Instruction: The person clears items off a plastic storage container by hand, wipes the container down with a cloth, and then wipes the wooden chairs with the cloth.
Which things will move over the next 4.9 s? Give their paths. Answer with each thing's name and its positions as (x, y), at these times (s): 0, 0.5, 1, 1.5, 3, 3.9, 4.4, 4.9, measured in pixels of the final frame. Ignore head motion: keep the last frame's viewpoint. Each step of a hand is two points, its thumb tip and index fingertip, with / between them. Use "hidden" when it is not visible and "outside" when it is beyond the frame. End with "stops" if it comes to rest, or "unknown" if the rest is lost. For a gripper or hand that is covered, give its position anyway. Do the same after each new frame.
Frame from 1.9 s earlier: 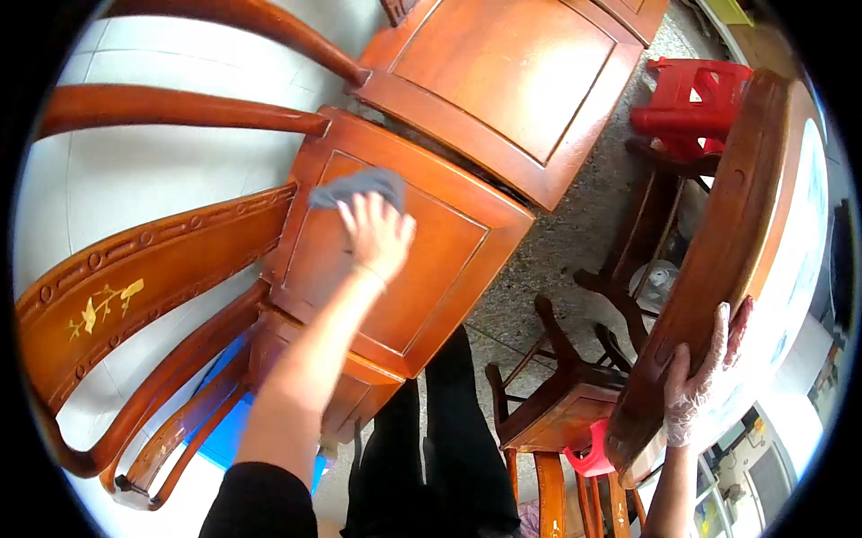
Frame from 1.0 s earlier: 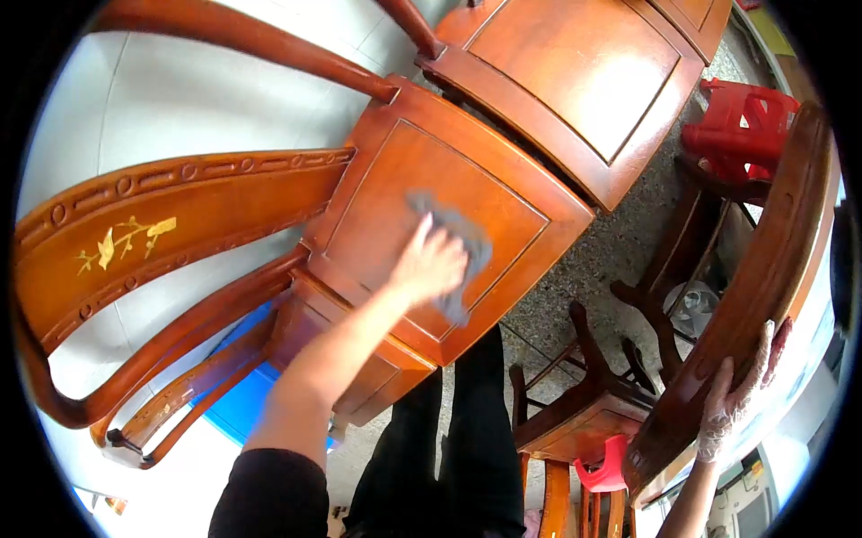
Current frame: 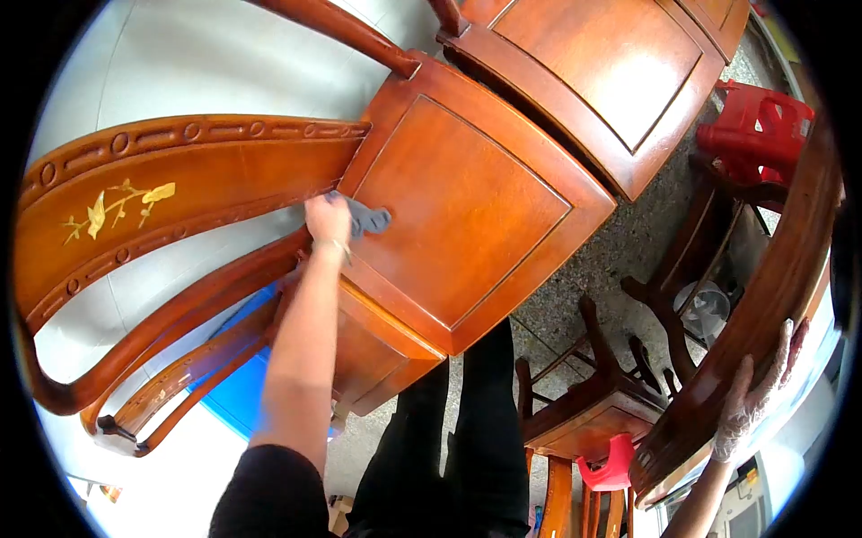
gray cleaning cloth: (361, 217) (316, 205) (313, 203) (330, 236) (428, 138) (368, 281) (439, 264) (349, 181)
left hand: (336, 198)/(332, 200) (259, 167)/(267, 156) (289, 147)/(297, 144) (350, 259)/(326, 240) (488, 154)/(498, 139) (381, 307)/(370, 289) (463, 321)/(472, 300) (395, 195)/(381, 169)

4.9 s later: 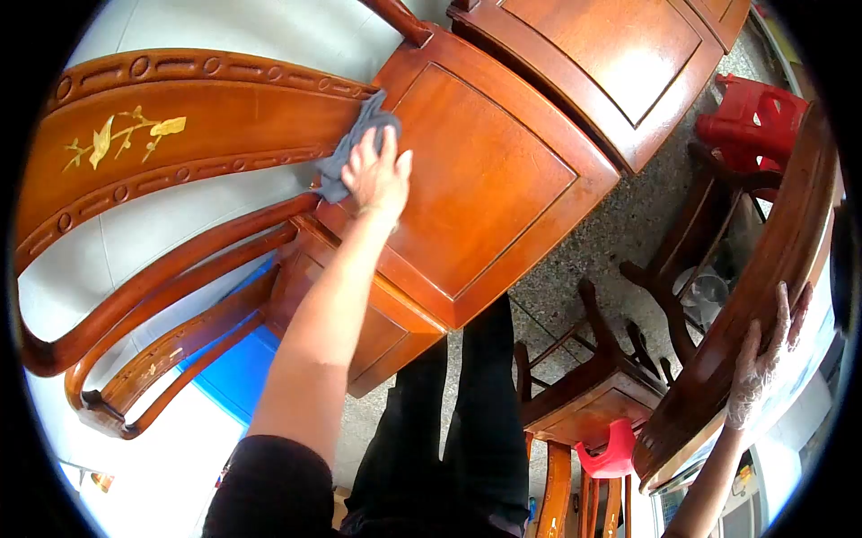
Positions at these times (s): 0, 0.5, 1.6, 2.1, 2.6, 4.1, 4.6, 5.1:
gray cleaning cloth: (356, 145) (235, 127) (45, 245) (219, 195) (272, 208) hidden hidden outside
left hand: (402, 161)/(389, 134) (186, 178)/(191, 108) (55, 234)/(41, 181) (235, 221)/(254, 175) (254, 225)/(248, 202) unknown
right hand: (768, 319)/(783, 284) (773, 329)/(789, 286) (775, 331)/(792, 287) (774, 324)/(789, 285) (773, 321)/(784, 286) (768, 341)/(783, 313) (774, 341)/(788, 310) (773, 333)/(786, 296)

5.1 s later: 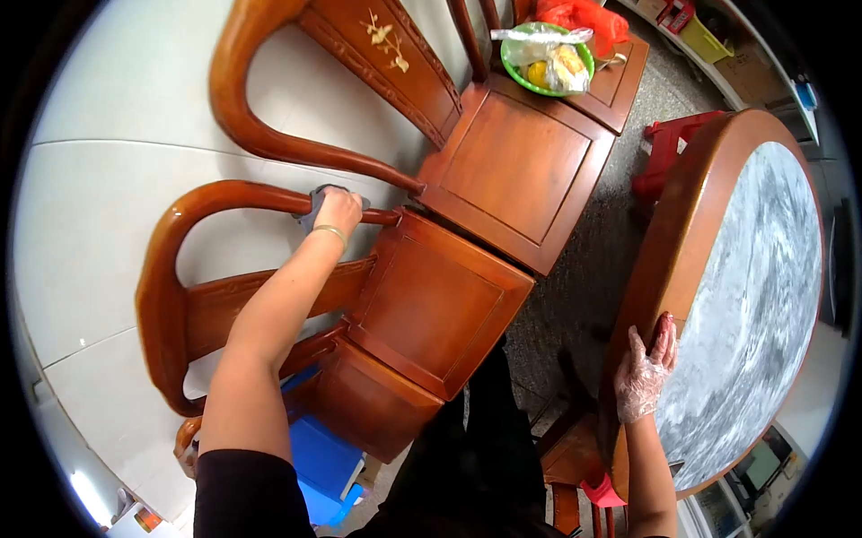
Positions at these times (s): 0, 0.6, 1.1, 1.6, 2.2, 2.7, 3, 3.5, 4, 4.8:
gray cleaning cloth: (321, 206) (373, 218) (397, 206) (444, 248) (441, 319) (476, 139) (550, 133) (537, 250) (562, 144) (454, 162)
left hand: (345, 210)/(342, 200) (392, 215)/(387, 207) (412, 215)/(408, 214) (475, 266)/(480, 240) (453, 338)/(444, 304) (491, 152)/(470, 125) (565, 148)/(558, 119) (532, 276)/(557, 253) (560, 154)/(567, 127) (460, 167)/(435, 151)
right hand: (636, 355)/(635, 330) (638, 352)/(633, 326) (638, 357)/(632, 332) (637, 359)/(633, 332) (635, 359)/(642, 325) (633, 350)/(642, 323) (629, 365)/(634, 339) (626, 368)/(630, 343) (626, 369)/(630, 347) (643, 341)/(639, 321)

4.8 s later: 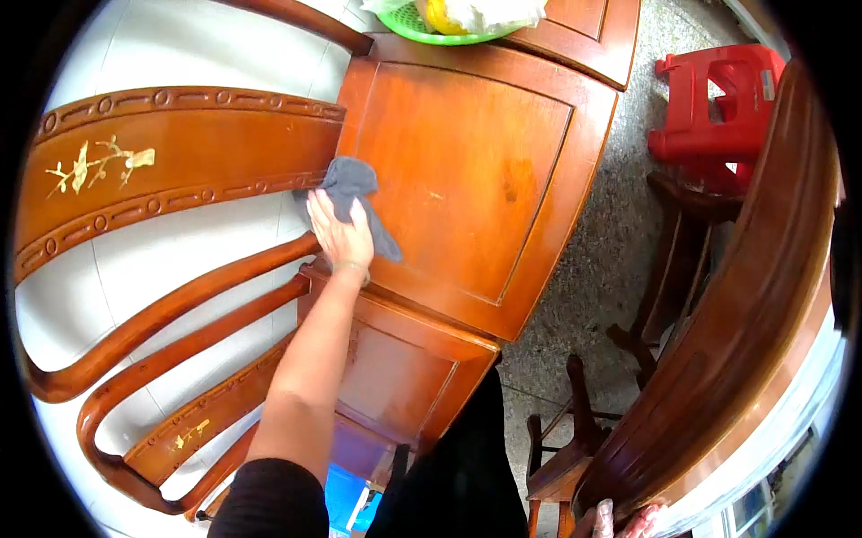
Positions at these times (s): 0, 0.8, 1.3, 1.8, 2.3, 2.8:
gray cleaning cloth: (350, 196) (410, 259) (353, 312) (380, 344) (100, 463) hidden
left hand: (358, 202)/(319, 189) (417, 279)/(400, 230) (373, 344)/(338, 317) (385, 371)/(375, 342) (109, 470)/(82, 447) unknown
right hand: (607, 518)/(607, 498) (593, 513)/(601, 501) (605, 520)/(610, 499) (597, 528)/(604, 513) (584, 537)/outside outside/(620, 530)

